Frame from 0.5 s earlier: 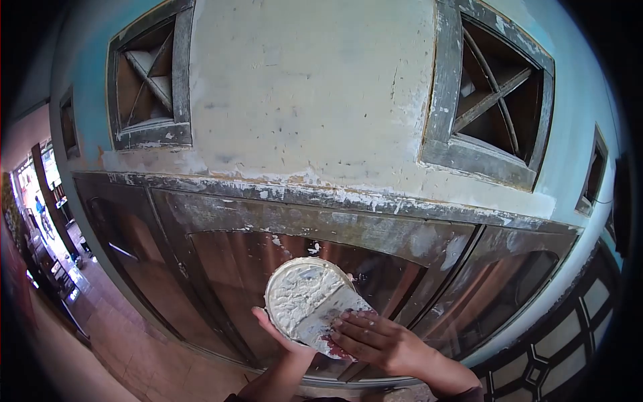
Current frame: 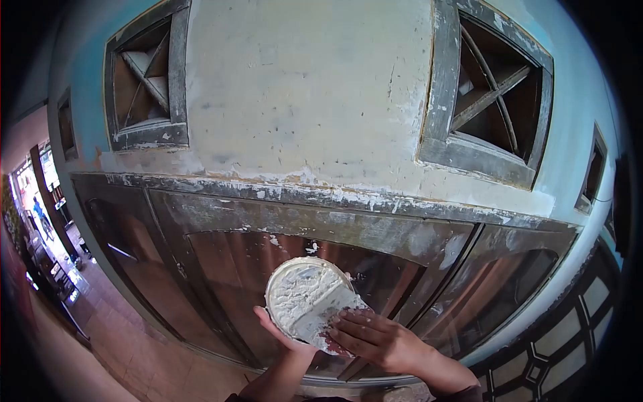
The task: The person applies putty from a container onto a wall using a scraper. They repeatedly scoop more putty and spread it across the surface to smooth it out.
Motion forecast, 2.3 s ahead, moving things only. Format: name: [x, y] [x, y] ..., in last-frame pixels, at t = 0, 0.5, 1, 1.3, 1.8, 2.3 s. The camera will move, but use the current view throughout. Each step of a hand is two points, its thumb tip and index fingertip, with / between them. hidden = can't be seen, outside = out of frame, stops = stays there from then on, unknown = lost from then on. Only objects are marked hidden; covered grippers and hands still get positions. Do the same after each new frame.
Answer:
red putty-covered scraper: [331, 321] [330, 317] [333, 315] [378, 295] [396, 282] [344, 306]
left hand: [245, 308]/[304, 264] [249, 312]/[307, 267] [250, 311]/[309, 267] [251, 311]/[292, 271] [256, 312]/[296, 271] [255, 317]/[302, 273]
right hand: [357, 351]/[333, 329] [356, 349]/[333, 327] [359, 349]/[335, 327] [380, 324]/[376, 299] [408, 295]/[407, 277] [358, 339]/[347, 310]

